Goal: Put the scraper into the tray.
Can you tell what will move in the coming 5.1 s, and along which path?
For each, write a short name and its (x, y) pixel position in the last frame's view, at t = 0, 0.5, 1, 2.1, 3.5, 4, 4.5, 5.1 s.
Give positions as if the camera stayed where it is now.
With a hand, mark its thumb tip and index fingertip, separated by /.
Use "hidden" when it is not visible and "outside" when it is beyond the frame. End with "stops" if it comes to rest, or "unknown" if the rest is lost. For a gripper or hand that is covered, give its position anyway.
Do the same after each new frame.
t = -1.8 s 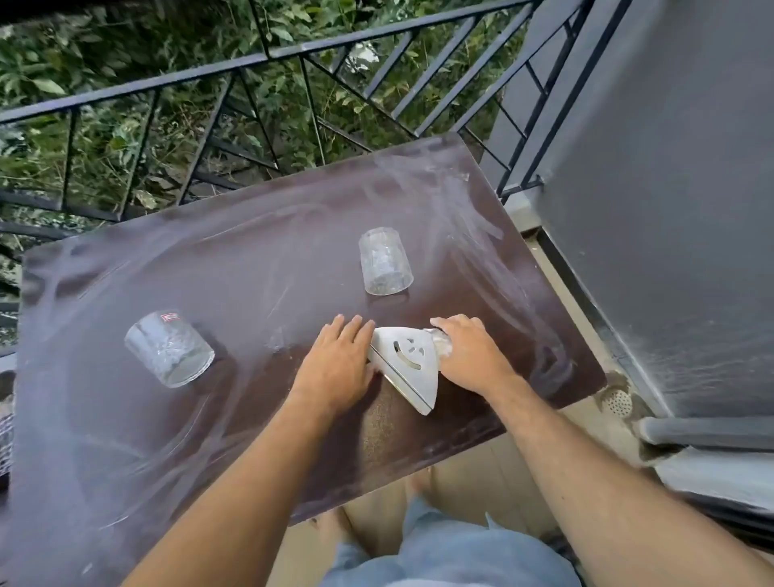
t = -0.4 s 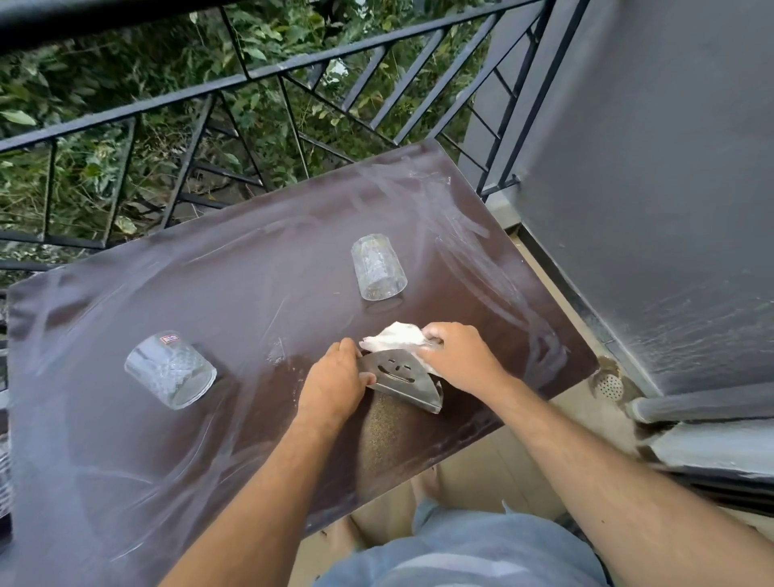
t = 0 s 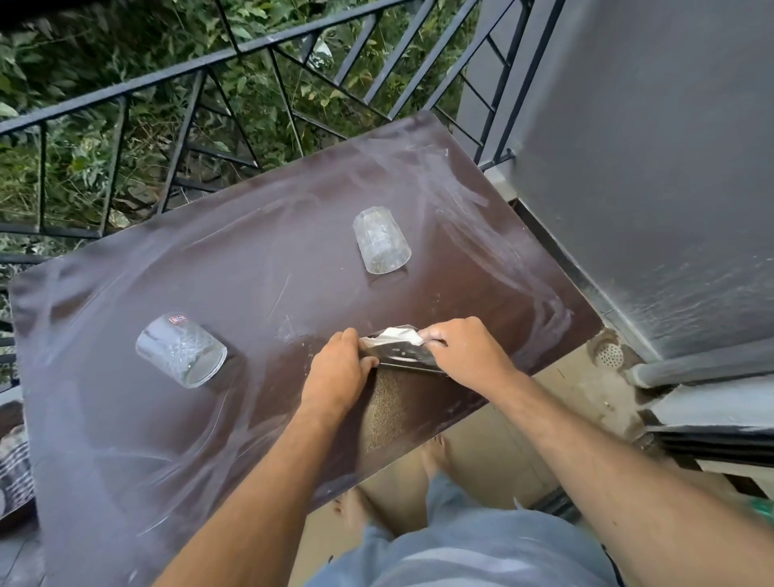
triangular metal napkin holder with tissues: (400, 350) (399, 356) (398, 360) (343, 335) outside outside (18, 545) outside
left hand: (373, 358)/(360, 352) (370, 365)/(360, 363) (373, 369)/(354, 353) (305, 361)/(312, 337) outside outside outside outside
right hand: (436, 340)/(417, 336) (451, 363)/(413, 356) (437, 363)/(430, 352) (364, 348)/(353, 322) outside outside (15, 547)/(19, 522) outside/(3, 534)

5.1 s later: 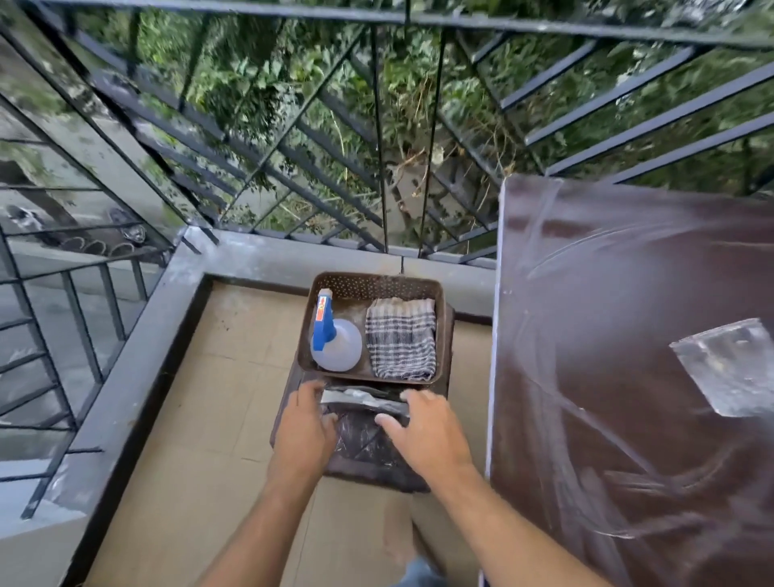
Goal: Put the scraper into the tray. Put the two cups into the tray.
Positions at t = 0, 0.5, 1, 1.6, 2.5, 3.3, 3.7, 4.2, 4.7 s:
clear drinking glass: (729, 368) (729, 368) (729, 368) (730, 368) outside outside stops
left hand: (330, 414)/(324, 386) (401, 422)/(402, 395) (629, 389)/(627, 365) outside/(681, 330) outside outside outside outside outside
right hand: (377, 412)/(402, 398) (531, 357)/(540, 352) outside outside outside outside outside outside outside

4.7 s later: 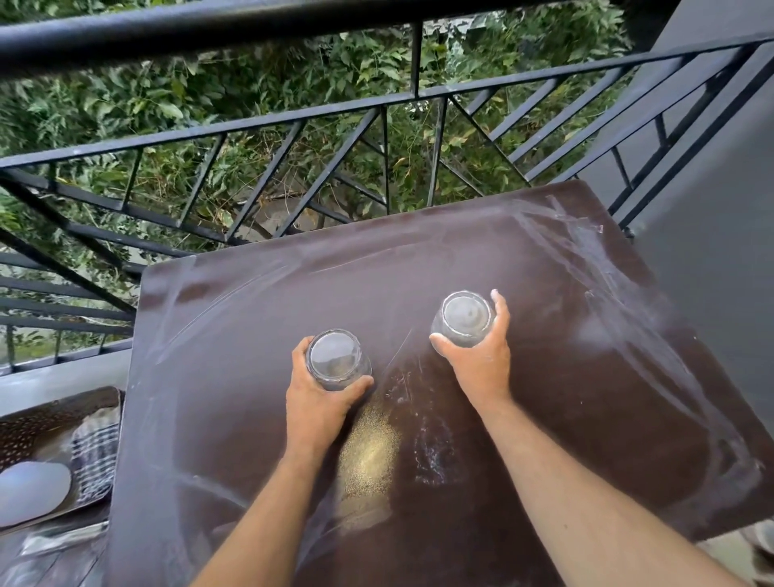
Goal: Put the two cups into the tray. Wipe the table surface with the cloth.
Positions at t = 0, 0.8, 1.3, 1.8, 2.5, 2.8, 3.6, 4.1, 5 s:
clear drinking glass: (336, 359) (56, 440) outside outside outside outside outside outside outside
clear drinking glass: (463, 320) (246, 362) (6, 449) (62, 535) (71, 563) (75, 567) (72, 571) (56, 577) (56, 577)
left hand: (371, 381)/(321, 339) (132, 444)/(66, 408) outside outside outside outside outside outside outside
right hand: (431, 339)/(486, 294) (213, 386)/(266, 334) outside/(29, 414) (26, 568)/(81, 501) outside/(91, 529) outside/(90, 534) outside/(91, 537) (54, 482)/(47, 465) (77, 455)/(81, 433)

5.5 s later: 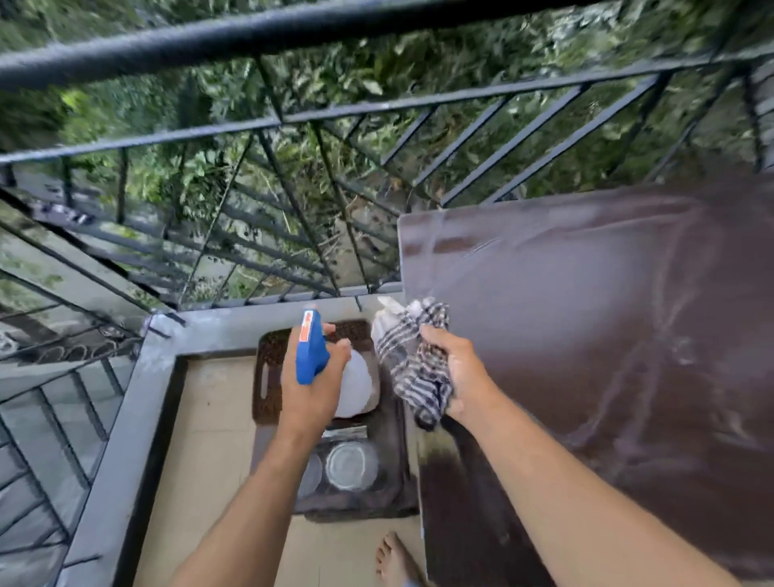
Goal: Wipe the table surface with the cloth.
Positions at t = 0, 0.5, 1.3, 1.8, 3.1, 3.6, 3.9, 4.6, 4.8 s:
spray bottle with blue nozzle: (336, 373) (552, 366) (660, 364) outside outside outside (721, 253) (691, 259) (658, 262)
checkered cloth: (412, 358) (591, 362) (713, 363) outside outside outside outside (726, 224) (773, 219)
left hand: (348, 344)/(336, 335) (581, 315)/(568, 314) (706, 331)/(682, 315) outside outside outside (765, 204)/(732, 227) (728, 214)/(702, 219) (703, 210)/(666, 231)
right hand: (417, 337)/(395, 342) (590, 342)/(564, 344) (741, 347)/(700, 347) outside outside/(763, 192) outside outside (710, 224)/(702, 206) (750, 212)/(759, 189)

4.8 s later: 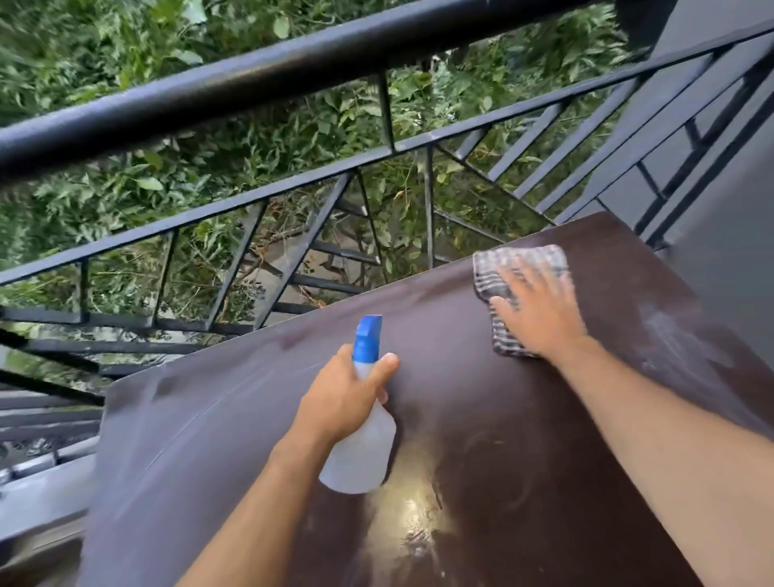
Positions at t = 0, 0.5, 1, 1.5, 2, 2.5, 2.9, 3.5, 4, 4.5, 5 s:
spray bottle with blue nozzle: (360, 426) (270, 468) (173, 510) (160, 525) (160, 544) (152, 548) outside outside outside outside outside
checkered cloth: (524, 299) (357, 386) (444, 325) (267, 400) (356, 358) (257, 366) (225, 413) (149, 434) (191, 418) outside (142, 561)
left hand: (390, 352)/(373, 373) (299, 389)/(292, 401) (203, 423)/(195, 441) (189, 435)/(181, 444) (174, 448)/(168, 466) (161, 465)/(142, 479) (90, 494)/(113, 518) (74, 500)/(99, 520) outside outside outside
right hand: (498, 298)/(506, 265) (313, 411)/(313, 372) (417, 318)/(420, 303) (231, 416)/(229, 387) (319, 355)/(324, 329) (216, 372)/(223, 348) (192, 437)/(181, 415) (117, 468)/(113, 449) (156, 426)/(149, 406) outside outside/(82, 564)

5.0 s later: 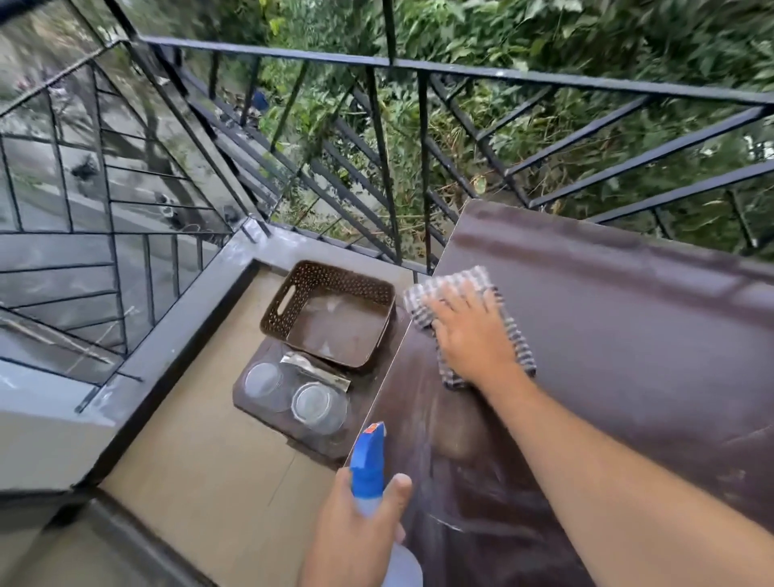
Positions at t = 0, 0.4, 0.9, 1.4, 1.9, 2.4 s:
spray bottle with blue nozzle: (382, 542) outside outside outside outside outside
checkered cloth: (468, 326) (433, 426) (475, 485) (468, 409) (402, 479) (520, 428)
left hand: (397, 469)/(382, 463) (381, 542)/(370, 524) outside/(392, 567) outside outside outside
right hand: (438, 322)/(428, 298) (417, 444)/(393, 420) (454, 513)/(424, 482) (434, 408)/(425, 377) (377, 503)/(357, 480) (491, 436)/(474, 409)

